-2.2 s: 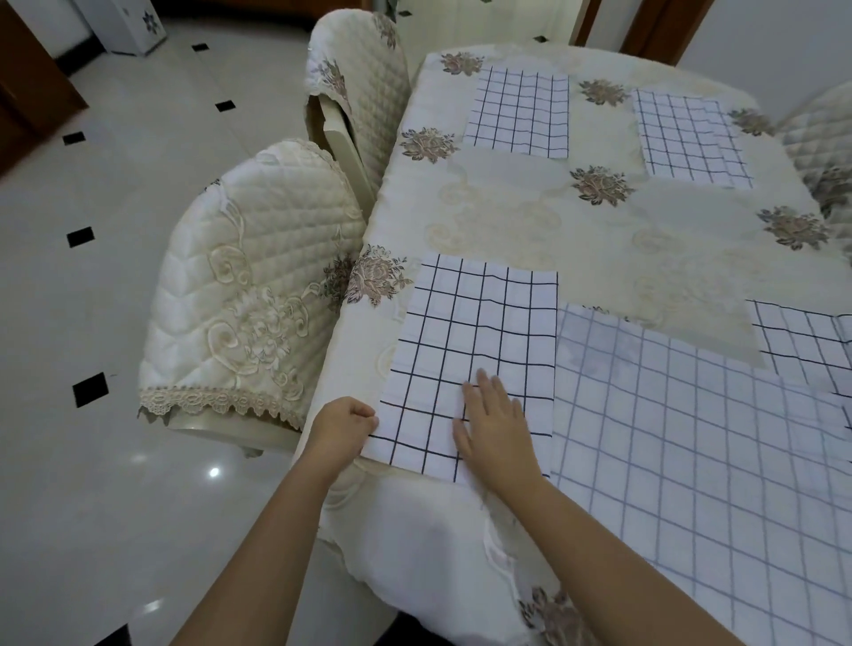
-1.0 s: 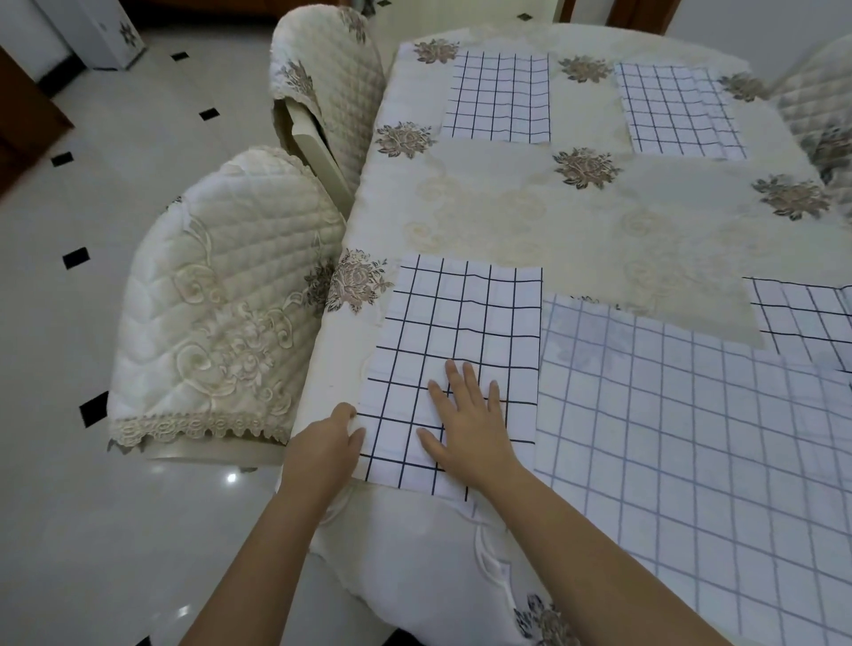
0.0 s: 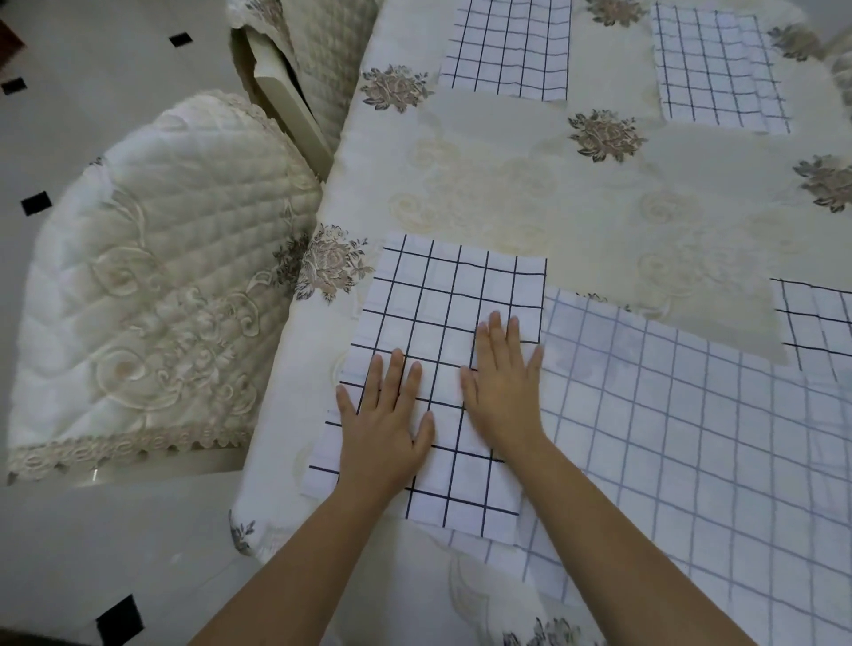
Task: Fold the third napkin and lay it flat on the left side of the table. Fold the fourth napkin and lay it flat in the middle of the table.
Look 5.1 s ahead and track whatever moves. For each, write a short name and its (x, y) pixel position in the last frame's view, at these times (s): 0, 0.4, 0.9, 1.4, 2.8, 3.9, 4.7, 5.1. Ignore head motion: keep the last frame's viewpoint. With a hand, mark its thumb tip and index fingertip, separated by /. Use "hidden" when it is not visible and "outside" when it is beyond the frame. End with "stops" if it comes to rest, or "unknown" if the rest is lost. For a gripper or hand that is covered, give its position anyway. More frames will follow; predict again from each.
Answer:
white napkin with black grid: (692, 466) (692, 466) (692, 466) (692, 466) (735, 487) (836, 523) (682, 480) (645, 484)
left hand: (426, 413)/(412, 370) (418, 408)/(413, 371) (532, 461)/(535, 424) (722, 578)/(722, 567) (524, 458)/(523, 401) (828, 575)/(783, 520) (691, 552)/(683, 551) (694, 610)/(623, 602)
right hand: (468, 364)/(487, 321) (468, 439)/(491, 394) (642, 472)/(636, 445) (830, 604)/outside outside outside (844, 442)/(823, 411) (789, 439)/(807, 426)

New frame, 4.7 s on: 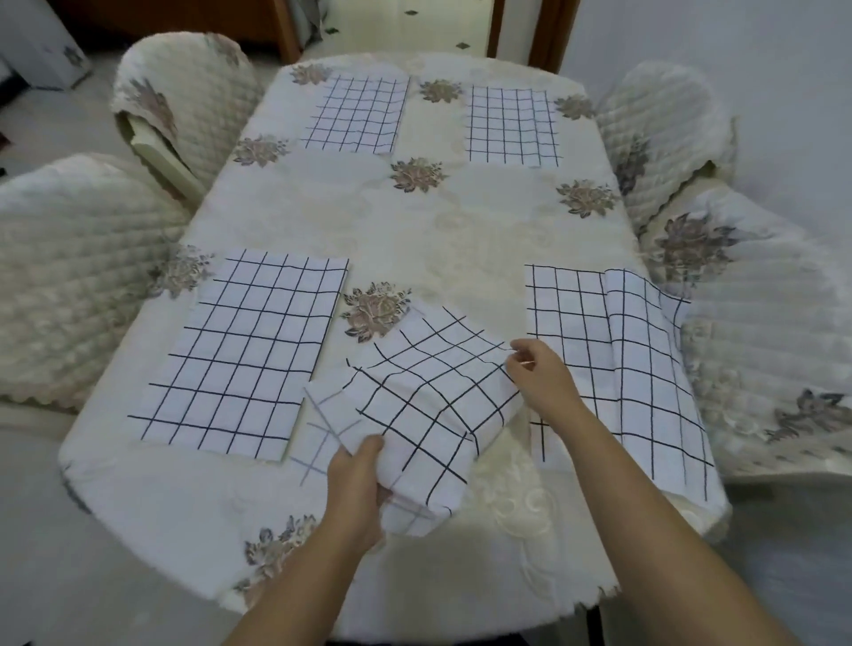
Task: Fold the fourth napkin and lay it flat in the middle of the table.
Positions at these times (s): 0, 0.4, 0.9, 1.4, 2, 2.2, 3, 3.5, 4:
white napkin with black grid: (423, 406) (417, 422) (421, 423) (425, 435) (422, 431) (422, 430) (435, 421) (429, 423) (429, 424)
left hand: (384, 438)/(386, 442) (413, 498)/(380, 510) (417, 504)/(405, 519) (413, 543)/(381, 562) (385, 544)/(371, 570) (397, 549)/(374, 575) (417, 562)/(396, 568) (418, 567)/(401, 578) (409, 547)/(396, 568)
right hand: (507, 356)/(509, 341) (508, 371)/(536, 366) (533, 388)/(547, 391) (518, 357)/(532, 360) (518, 354)/(533, 366) (517, 352)/(540, 369) (528, 343)/(546, 354) (519, 341)/(540, 350) (517, 336)/(540, 349)

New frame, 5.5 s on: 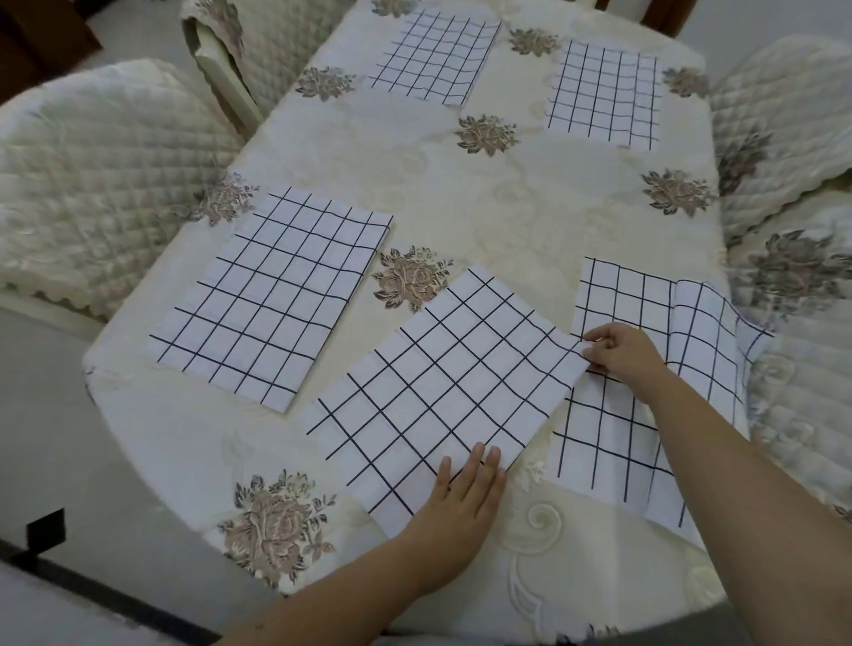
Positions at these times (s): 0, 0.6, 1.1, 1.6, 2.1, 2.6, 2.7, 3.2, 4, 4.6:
white napkin with black grid: (672, 373) (672, 373) (672, 373) (672, 373) (672, 373) (705, 400) (716, 400) (607, 373) (491, 371) (436, 344)
left hand: (463, 504)/(482, 452) (484, 497)/(486, 473) (489, 516)/(486, 467) (491, 527)/(477, 478) (542, 518)/(556, 487) (566, 470)/(572, 445) (581, 458)/(580, 441) (536, 386)/(541, 398) (399, 402)/(416, 395) (430, 373)/(434, 385)
right hand: (584, 353)/(585, 342) (488, 419)/(501, 382) (501, 403)/(507, 364) (566, 376)/(578, 343) (641, 470)/(682, 437) (693, 497)/(708, 451) (689, 472)/(703, 420) (531, 440)/(523, 381) (570, 434)/(581, 440) (386, 428)/(387, 410)

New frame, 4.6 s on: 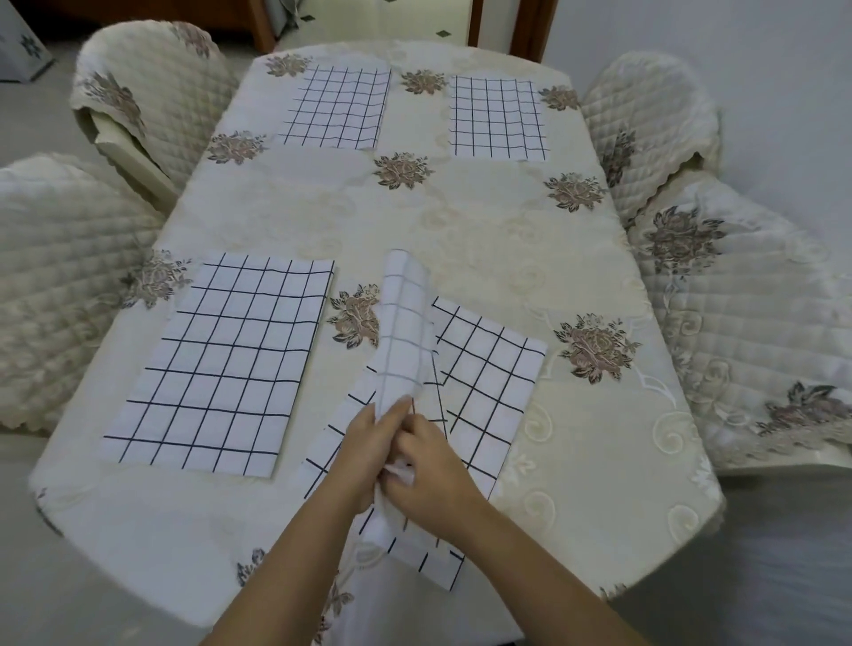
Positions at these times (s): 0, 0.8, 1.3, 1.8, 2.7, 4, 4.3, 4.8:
white napkin with black grid: (473, 393) (449, 421) (560, 434) (564, 416) (503, 347) (540, 348) stops
white napkin with black grid: (406, 373) (364, 387) (340, 389) (347, 371) (323, 395) stops
left hand: (406, 401)/(412, 411) (330, 417)/(344, 404) (310, 420)/(322, 408) (399, 373)/(371, 331) (429, 335)/(399, 344) (464, 406)/(460, 398) stops
right hand: (377, 463)/(374, 446) (504, 424)/(513, 427) (610, 379)/(598, 380) (591, 333)/(574, 337) (605, 345)/(614, 318) (615, 381)/(619, 369) (612, 388)/(605, 392) (614, 390)/(626, 389)

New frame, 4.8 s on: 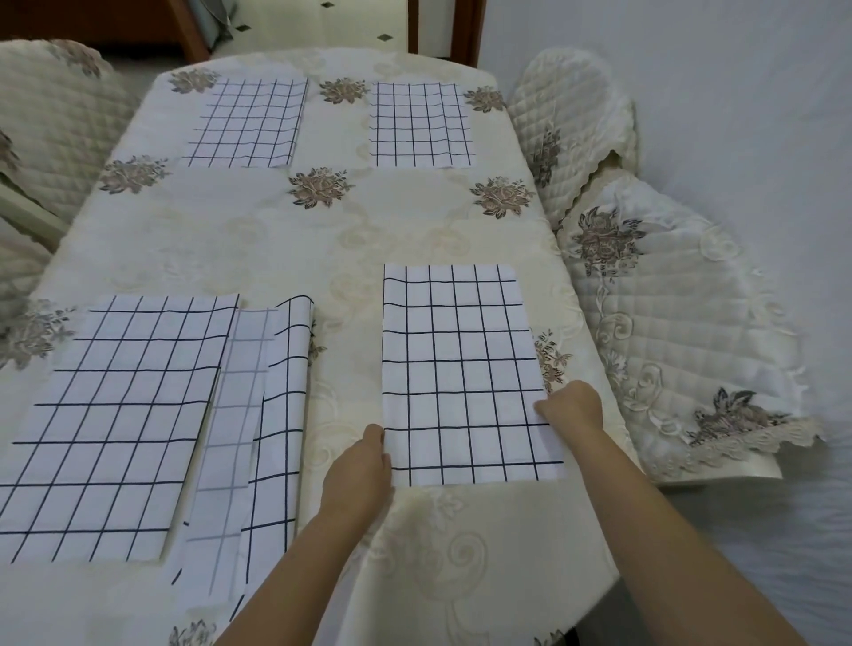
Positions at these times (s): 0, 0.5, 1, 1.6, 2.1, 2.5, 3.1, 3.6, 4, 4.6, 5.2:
white napkin with black grid: (463, 372) (465, 372) (466, 371) (466, 371) (461, 366) (461, 366) (461, 366) (461, 366) (461, 366) (463, 367) (446, 368)
left hand: (378, 445)/(380, 439) (378, 444)/(380, 439) (384, 447)/(384, 422) (410, 426)/(402, 382) (417, 431)/(400, 384) (396, 408)/(394, 406) (415, 362)/(397, 317) (403, 304)/(394, 276) (394, 294)/(376, 266) (392, 353)/(374, 355) (373, 356)/(359, 358)
right hand: (546, 408)/(555, 409) (546, 408)/(550, 407) (544, 399)/(549, 391) (545, 398)/(556, 389) (418, 419)/(424, 384) (514, 384)/(526, 358) (453, 337)/(463, 302) (451, 303)/(461, 276) (498, 293)/(508, 268) (486, 350)/(504, 316) (463, 357)/(481, 323)

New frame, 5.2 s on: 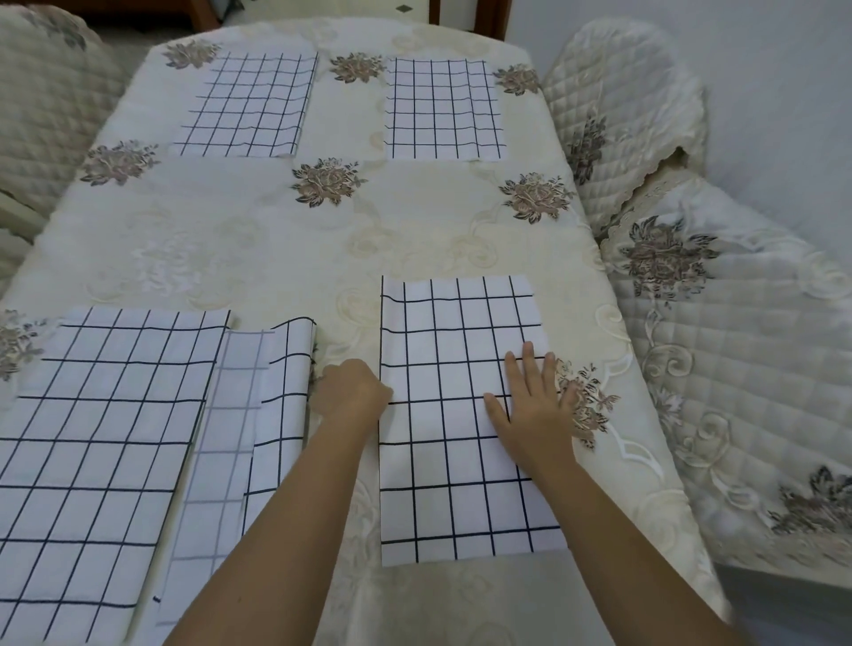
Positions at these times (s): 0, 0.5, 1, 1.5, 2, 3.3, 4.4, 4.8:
white napkin with black grid: (246, 453) (246, 453) (246, 453) (246, 453) (285, 476) (307, 472) (293, 504) (352, 472)
left hand: (382, 389)/(365, 393) (398, 370)/(361, 355) (415, 404)/(392, 357) (410, 425)/(396, 372) (206, 484)/(200, 456) (180, 497)/(171, 512) (101, 478)/(162, 467) (235, 499)/(245, 506)
right hand: (488, 394)/(510, 352) (479, 394)/(501, 361) (509, 414)/(523, 379) (442, 446)/(454, 412) (262, 497)/(304, 470) (363, 524)/(359, 519) (242, 484)/(199, 531) (395, 535)/(387, 559)

